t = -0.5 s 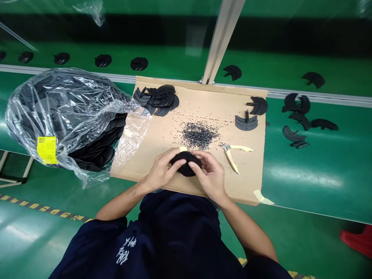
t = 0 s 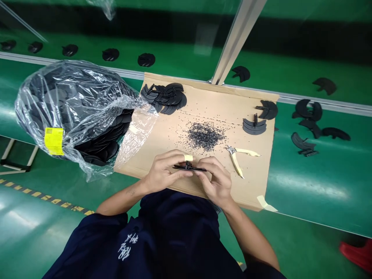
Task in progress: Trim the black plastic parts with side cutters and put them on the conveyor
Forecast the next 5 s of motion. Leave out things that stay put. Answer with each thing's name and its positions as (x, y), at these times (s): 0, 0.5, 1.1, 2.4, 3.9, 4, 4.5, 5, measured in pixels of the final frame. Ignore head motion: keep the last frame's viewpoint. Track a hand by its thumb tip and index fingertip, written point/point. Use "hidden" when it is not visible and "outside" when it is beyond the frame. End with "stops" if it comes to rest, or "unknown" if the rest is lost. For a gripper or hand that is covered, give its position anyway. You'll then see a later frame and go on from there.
side cutters with pale yellow handles: (238, 157) (238, 157) (238, 157) (216, 159) (226, 160) (223, 160) (217, 159) (221, 156)
black plastic part with fitted disc: (189, 167) (189, 172) (192, 172) (195, 154) (193, 154) (194, 155) (197, 158) (198, 155)
left hand: (193, 171)/(195, 160) (194, 175)/(199, 164) (193, 175)/(201, 163) (199, 159)/(200, 150) (193, 153)/(199, 147) (194, 155)/(200, 147) (196, 157)/(204, 150) (197, 156)/(205, 146)
right hand: (195, 169)/(193, 166) (196, 173)/(191, 170) (194, 174)/(194, 169) (211, 163)/(210, 149) (214, 168)/(216, 149) (215, 165)/(217, 146) (211, 164)/(211, 147) (214, 160)/(216, 144)

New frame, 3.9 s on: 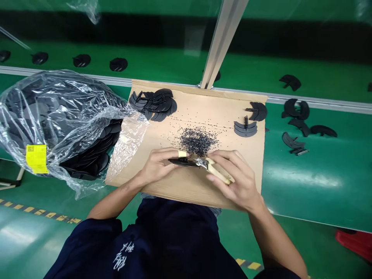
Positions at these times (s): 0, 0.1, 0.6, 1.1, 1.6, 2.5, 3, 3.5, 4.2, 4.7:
side cutters with pale yellow handles: (215, 169) (213, 168) (208, 165) (212, 162) (230, 155) (237, 162) (229, 161) stops
black plastic part with fitted disc: (184, 162) (184, 163) (188, 166) (189, 162) (168, 100) (135, 67) stops
curved black plastic part: (217, 76) (217, 76) (217, 76) (217, 76) (217, 76) (193, 61) (166, 178) (174, 178) (179, 180) (184, 183)
flat black plastic disc: hidden hidden hidden hidden hidden hidden hidden hidden (149, 165) (175, 175)
left hand: (184, 161)/(189, 155) (185, 164)/(190, 156) (186, 166)/(194, 158) (188, 164)/(195, 154) (169, 91)/(174, 90) (186, 65)/(190, 64) (160, 169)/(163, 166) (83, 170)/(87, 167) (137, 169)/(142, 169) (165, 180)/(171, 182)
right hand: (204, 176)/(205, 158) (205, 173)/(206, 154) (203, 171)/(201, 154) (205, 167)/(206, 151) (226, 157)/(227, 143) (232, 161)/(235, 149) (175, 178)/(165, 171) (176, 174)/(176, 171) (180, 171)/(185, 177) (183, 174)/(184, 177)

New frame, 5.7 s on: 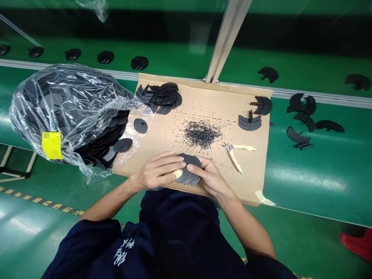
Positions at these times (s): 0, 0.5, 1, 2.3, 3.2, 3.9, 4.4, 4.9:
curved black plastic part: (191, 170) (189, 168) (189, 167) (191, 170) (192, 162) (188, 167) (190, 167) (191, 167)
flat black plastic disc: (185, 167) (185, 167) (184, 165) (189, 169) (190, 161) (186, 166) (189, 167) (190, 167)
left hand: (176, 172)/(179, 175) (175, 168)/(182, 168) (187, 171)/(191, 157) (192, 175)/(194, 163) (184, 170)/(187, 153) (183, 164)/(191, 148) (176, 164)/(192, 151) (182, 163)/(194, 150)
right hand: (186, 165)/(186, 166) (195, 162)/(187, 165) (187, 173)/(187, 168) (185, 174)/(188, 169) (196, 165)/(187, 163) (191, 164)/(188, 163) stops

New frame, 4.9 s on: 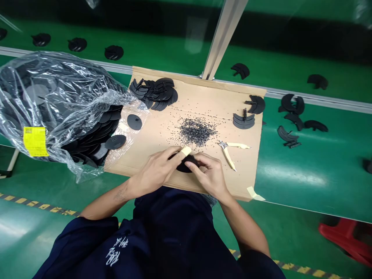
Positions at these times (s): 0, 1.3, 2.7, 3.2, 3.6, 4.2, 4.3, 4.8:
side cutters with pale yellow handles: (231, 150) (231, 150) (213, 151) (208, 150) (211, 144) (224, 145) (218, 146) (218, 151)
curved black plastic part: (187, 164) (184, 174) (188, 146) (189, 146) (190, 143) (193, 139) (195, 141) (189, 150)
flat black plastic disc: (185, 164) (183, 174) (187, 146) (189, 146) (189, 143) (192, 139) (194, 141) (188, 150)
left hand: (178, 160)/(190, 147) (188, 180)/(193, 164) (192, 149)/(195, 142) (192, 150)/(195, 142) (193, 147)/(199, 138) (193, 142)/(193, 136) (193, 144)/(192, 139) (186, 147)/(194, 142)
right hand: (186, 160)/(186, 161) (188, 172)/(184, 170) (209, 155)/(205, 141) (204, 153)/(202, 143) (206, 146)/(210, 136) (210, 147)/(215, 136) (206, 147)/(211, 137) (213, 151)/(210, 143)

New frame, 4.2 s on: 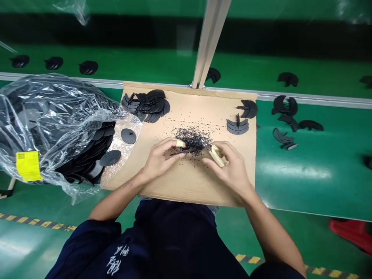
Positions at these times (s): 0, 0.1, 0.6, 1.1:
side cutters with pale yellow handles: (216, 155) (209, 157) stops
curved black plastic part: (185, 150) (186, 153) (181, 163) (185, 161)
flat black plastic disc: (184, 150) (185, 153) (180, 163) (184, 161)
left hand: (185, 154)/(184, 148) (185, 156)/(184, 151) (178, 160)/(185, 155) (182, 158)/(188, 153)
right hand: (203, 157)/(207, 146) (198, 158)/(202, 147) (205, 162)/(201, 155) (203, 159)/(200, 151)

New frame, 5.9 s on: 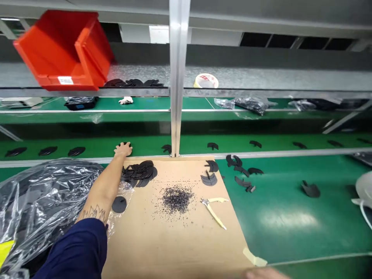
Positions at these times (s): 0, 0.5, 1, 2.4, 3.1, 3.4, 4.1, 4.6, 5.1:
curved black plastic part: (124, 150) (122, 160) stops
curved black plastic part: (167, 148) (167, 148) (167, 148) (164, 222) (164, 224) (162, 224) (157, 230) (157, 232) (155, 220)
flat black plastic disc: (124, 150) (122, 160) stops
flat black plastic disc: (119, 204) (119, 204) (119, 204) (156, 225) (159, 225) (157, 226) (156, 232) (157, 234) (154, 221)
left hand: (133, 147)/(129, 144) (163, 150)/(158, 148) (150, 149)/(150, 151) (147, 226)/(155, 226) (148, 225)/(157, 220) (160, 230)/(160, 218) (164, 243)/(165, 223) (164, 242)/(166, 227) (162, 224)/(162, 217)

